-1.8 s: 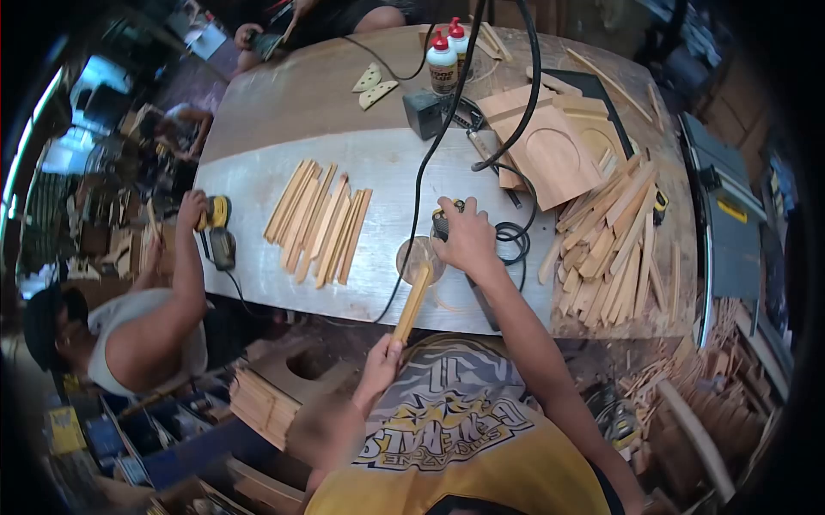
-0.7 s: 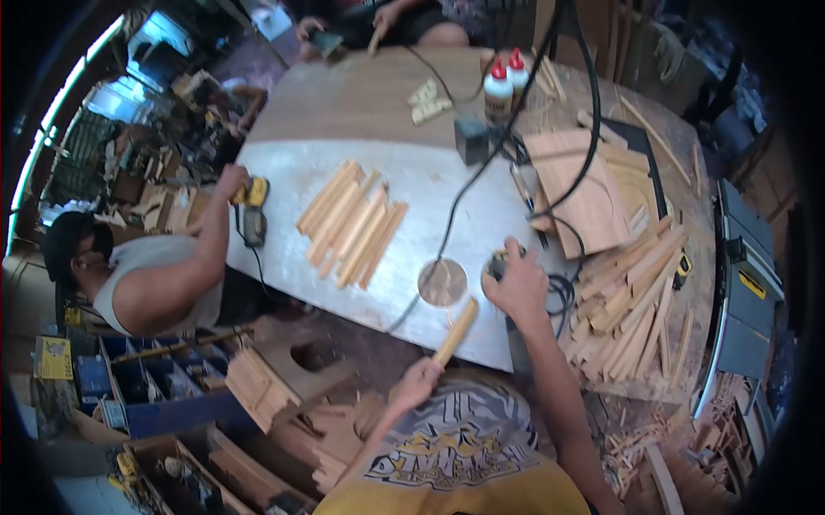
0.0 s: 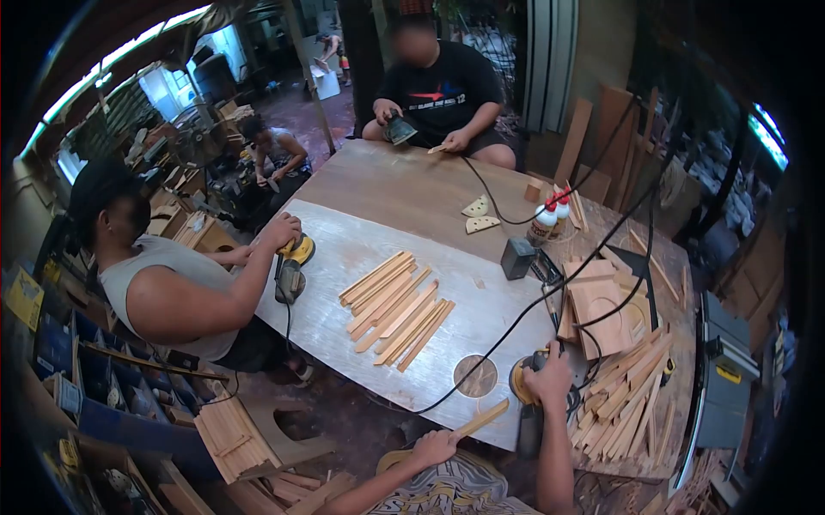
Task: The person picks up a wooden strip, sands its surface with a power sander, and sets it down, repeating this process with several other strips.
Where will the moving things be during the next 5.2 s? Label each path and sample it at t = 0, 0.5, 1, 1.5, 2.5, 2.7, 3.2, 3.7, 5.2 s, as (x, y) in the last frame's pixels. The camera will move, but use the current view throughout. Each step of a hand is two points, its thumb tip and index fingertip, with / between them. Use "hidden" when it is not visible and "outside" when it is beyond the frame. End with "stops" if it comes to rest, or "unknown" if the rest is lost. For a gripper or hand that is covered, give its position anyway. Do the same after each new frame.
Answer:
wooden strip: (477, 422) (472, 427) (470, 428) (469, 426) (467, 428) (468, 427) (468, 427) (475, 422) (460, 412)

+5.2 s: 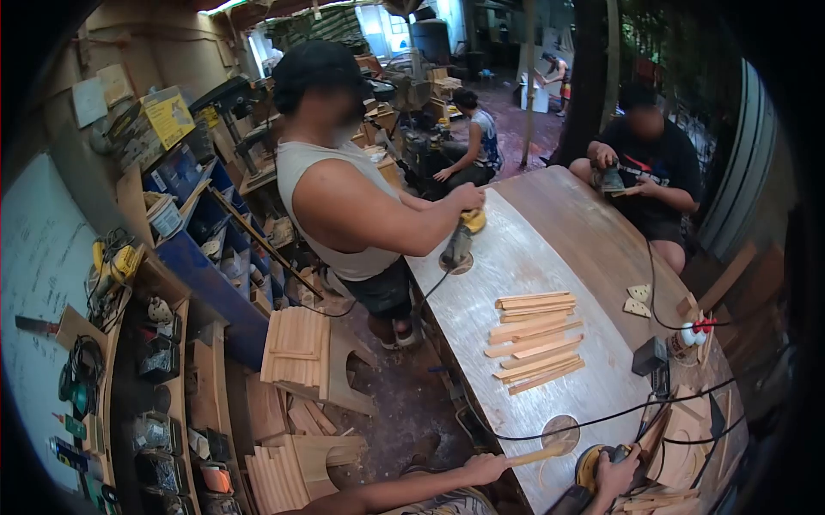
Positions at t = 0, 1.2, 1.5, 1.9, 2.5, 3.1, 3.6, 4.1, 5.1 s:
yellow and black orbital sander: (601, 467) (608, 470) (609, 463) (600, 463) (599, 466) (599, 466) (599, 465) (599, 469) (552, 474)

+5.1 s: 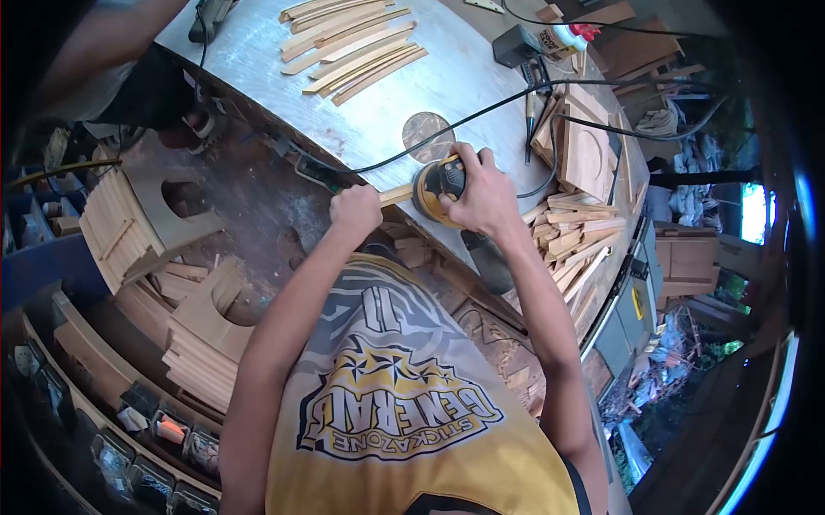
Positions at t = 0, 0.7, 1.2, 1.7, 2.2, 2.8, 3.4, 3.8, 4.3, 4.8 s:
wooden strip: (405, 192) (403, 198) (405, 193) (391, 205) (399, 202) (397, 197) (393, 204) (383, 214) (368, 166) (458, 133)
yellow and black orbital sander: (445, 189) (439, 180) (457, 176) (425, 180) (438, 182) (493, 178) (435, 189) (428, 198) (489, 180) (492, 178)
left hand: (368, 206)/(365, 202) (371, 206)/(368, 204) (365, 202)/(363, 199) (369, 209)/(367, 206) (369, 210)/(365, 204) (351, 204)/(347, 200) (354, 204)/(351, 200) (346, 209)/(342, 205) (322, 189)/(305, 182) (397, 175)/(382, 132)
right hand: (446, 194)/(456, 148) (443, 186)/(450, 143) (462, 181)/(471, 143) (430, 189)/(430, 148) (445, 189)/(448, 149) (500, 182)/(508, 146) (442, 192)/(433, 150) (441, 203)/(435, 162) (491, 180)/(504, 148) (495, 177)/(514, 148)

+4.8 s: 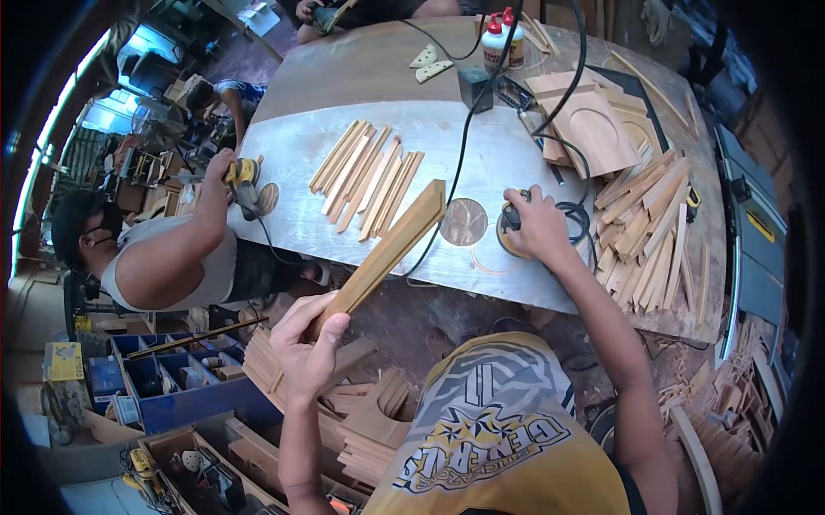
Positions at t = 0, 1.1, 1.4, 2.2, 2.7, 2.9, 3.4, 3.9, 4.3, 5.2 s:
wooden strip: (380, 260) (296, 317) (474, 352) (480, 278) (473, 275) (473, 272) (471, 283) (475, 270) (474, 274) (467, 290)
yellow and black orbital sander: (517, 227) (519, 226) (521, 231) (513, 260) (493, 273) (491, 280) (476, 281) (476, 281) (493, 249) (472, 270)
left hand: (344, 311)/(335, 290) (237, 277)/(241, 247) (462, 328)/(477, 319) (466, 297)/(468, 307) (461, 294)/(466, 303) (461, 293)/(464, 304) (462, 293)/(464, 304) (464, 291)/(466, 302) (463, 291)/(464, 303) (446, 284)/(464, 313)
right hand: (512, 227)/(508, 193) (510, 221)/(510, 188) (517, 228)/(517, 193) (514, 268)/(499, 230) (497, 279)/(482, 249) (497, 282)/(486, 250) (484, 289)/(469, 259) (488, 287)/(471, 256) (497, 260)/(484, 225) (482, 281)/(462, 250)

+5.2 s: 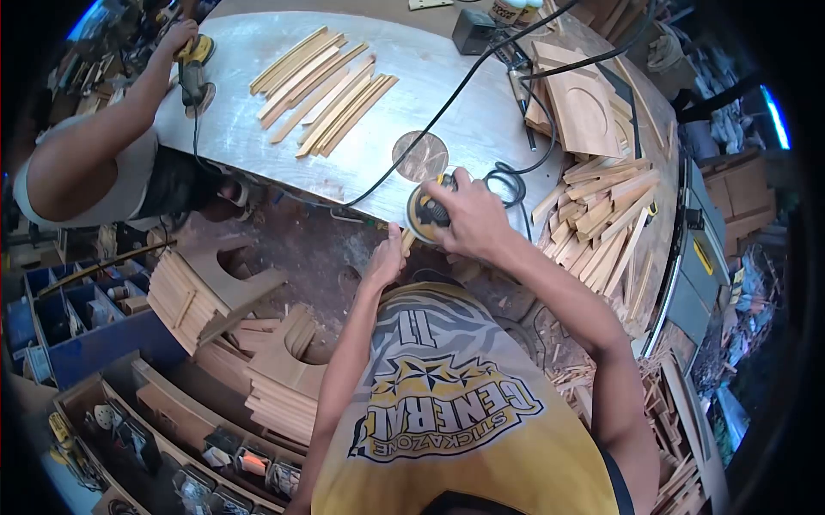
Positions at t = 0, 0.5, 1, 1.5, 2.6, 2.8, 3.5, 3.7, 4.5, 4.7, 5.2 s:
wooden strip: (411, 232) (410, 230) (409, 225) (286, 184) (176, 147) (185, 140) (208, 133) (222, 129) (374, 205) (403, 240) (397, 240)
yellow and black orbital sander: (434, 210) (425, 216) (440, 189) (474, 175) (475, 161) (476, 161) (475, 160) (471, 157) (454, 155) stops
left hand: (390, 220)/(403, 256) (388, 210)/(408, 245) (392, 234)/(397, 262) (297, 228)/(309, 228) (217, 258)/(212, 178) (238, 244)/(223, 175) (254, 233)/(239, 167) (243, 232)/(254, 158) (376, 251)/(379, 258) (391, 270)/(389, 270) (392, 259)/(385, 265)
right hand: (442, 225)/(429, 185) (433, 223)/(423, 185) (441, 199)/(438, 155) (466, 164)/(471, 131) (472, 150)/(486, 116) (473, 150)/(488, 114) (470, 151)/(487, 117) (465, 150)/(483, 114) (447, 148)/(461, 111) stops

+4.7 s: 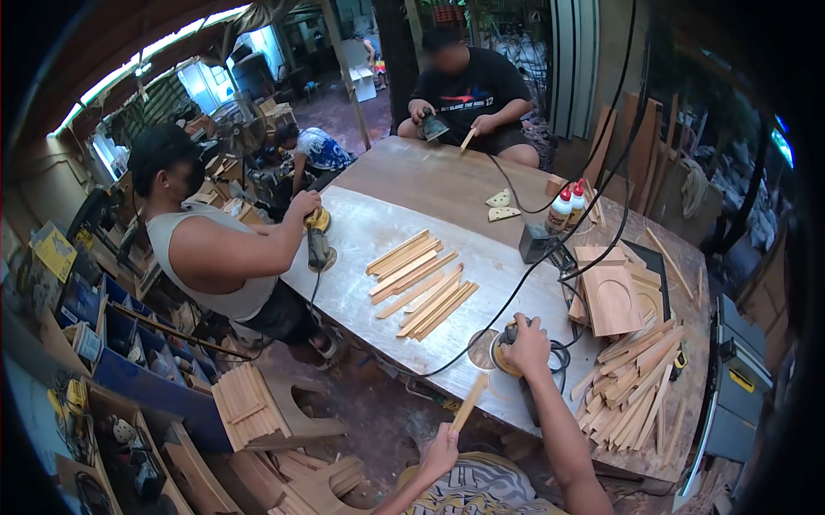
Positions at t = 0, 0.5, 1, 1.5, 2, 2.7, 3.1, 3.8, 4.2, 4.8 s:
yellow and black orbital sander: (511, 348) (510, 349) (508, 354) (508, 352) (508, 353) (505, 366) (501, 386) (488, 385) (488, 392) (486, 370)
left hand: (454, 427)/(452, 428) (455, 423)/(448, 428) (459, 411)/(453, 416) (460, 407)/(455, 414) (459, 407)/(454, 414) (455, 408)/(451, 415) (456, 418)/(456, 419) stops
right hand: (506, 345)/(519, 315) (507, 342)/(518, 313) (506, 348)/(514, 315) (504, 344)/(514, 313) (504, 343)/(515, 313) (507, 358)/(513, 324) (502, 381)/(513, 351) (489, 397)/(490, 365) (489, 392)/(490, 362) (485, 380)/(486, 348)

